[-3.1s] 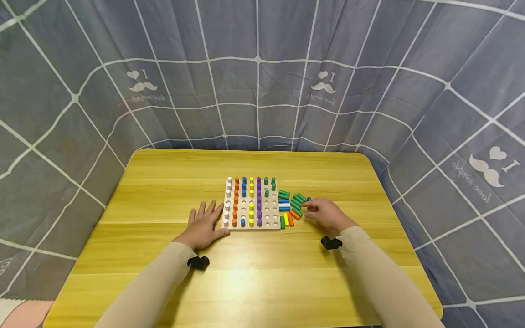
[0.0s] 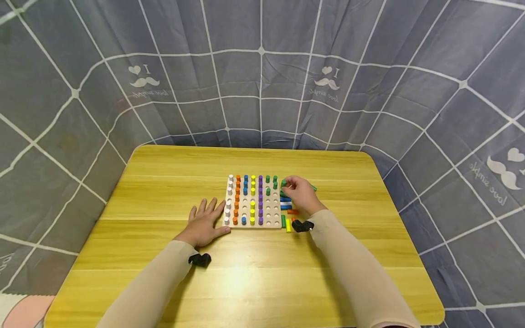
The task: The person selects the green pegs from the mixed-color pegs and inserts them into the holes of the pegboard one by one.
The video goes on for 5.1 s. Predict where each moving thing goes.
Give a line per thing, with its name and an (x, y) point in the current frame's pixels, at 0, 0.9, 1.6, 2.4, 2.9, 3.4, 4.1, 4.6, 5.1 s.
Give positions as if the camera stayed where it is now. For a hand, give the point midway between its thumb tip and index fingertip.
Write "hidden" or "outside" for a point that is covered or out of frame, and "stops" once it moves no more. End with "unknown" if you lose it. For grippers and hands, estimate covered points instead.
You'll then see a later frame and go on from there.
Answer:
green peg: (284, 184) (272, 180) (270, 182) stops
right hand: (279, 187) (264, 182) (264, 185) (266, 189) (267, 188) (270, 184) (295, 177) (309, 182) (311, 189)

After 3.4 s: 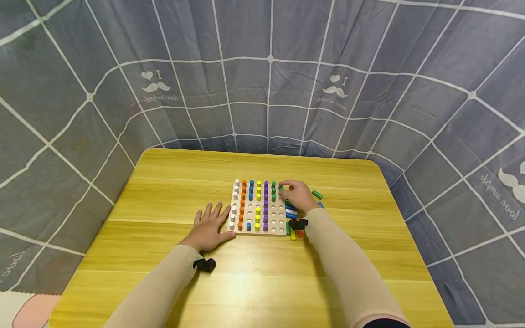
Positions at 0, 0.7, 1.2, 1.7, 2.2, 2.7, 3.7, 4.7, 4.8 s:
green peg: (317, 194) (317, 194) (317, 194) (316, 194) (317, 193) (317, 193) (310, 187) (286, 194) (285, 194)
right hand: (276, 188) (301, 182) (314, 188) (316, 195) (317, 197) (315, 196) (307, 192) (281, 199) (280, 198)

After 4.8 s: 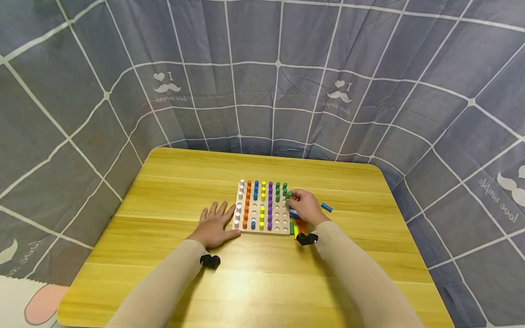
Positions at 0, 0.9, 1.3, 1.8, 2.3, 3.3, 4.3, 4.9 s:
green peg: hidden hidden (315, 199) (321, 196) (328, 191) (335, 186) stops
right hand: (284, 199) (283, 199) (282, 199) (282, 200) (283, 199) (336, 187) (331, 189) (331, 188)

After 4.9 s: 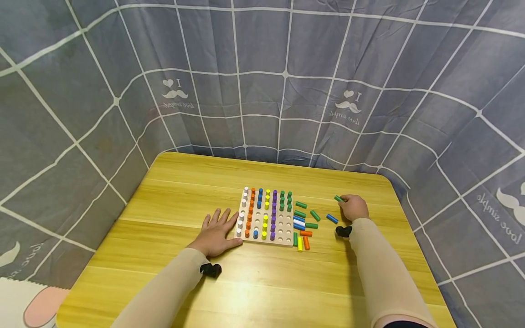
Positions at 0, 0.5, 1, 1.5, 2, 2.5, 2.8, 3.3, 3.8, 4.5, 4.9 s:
green peg: (339, 199) (339, 199) (335, 198) (327, 192) (311, 199) (296, 210) (294, 212) stops
right hand: (338, 200) (338, 201) (335, 199) (325, 195) (306, 204) (292, 216) (290, 219) (287, 218) stops

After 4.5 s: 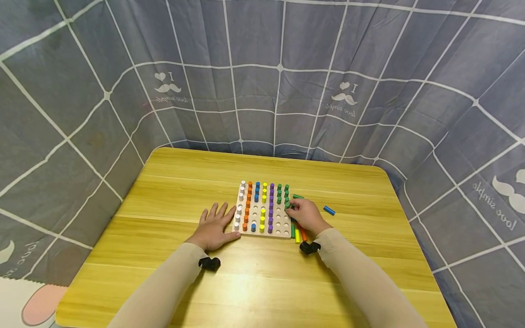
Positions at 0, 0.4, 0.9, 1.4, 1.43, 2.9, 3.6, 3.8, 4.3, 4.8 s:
green peg: (309, 218) (309, 218) (309, 218) (309, 218) (309, 218) (309, 218) (309, 218) (310, 214) (299, 206) (286, 204)
right hand: (283, 209) (283, 208) (283, 210) (283, 211) (284, 211) (309, 219) (309, 219) (310, 217) (298, 208) (284, 204)

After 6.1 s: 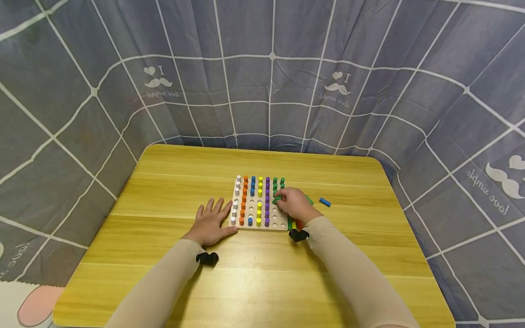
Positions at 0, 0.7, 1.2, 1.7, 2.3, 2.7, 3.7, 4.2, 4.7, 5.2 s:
right hand: (272, 201) (271, 201) (269, 200) (270, 199) (302, 195) (307, 203) stops

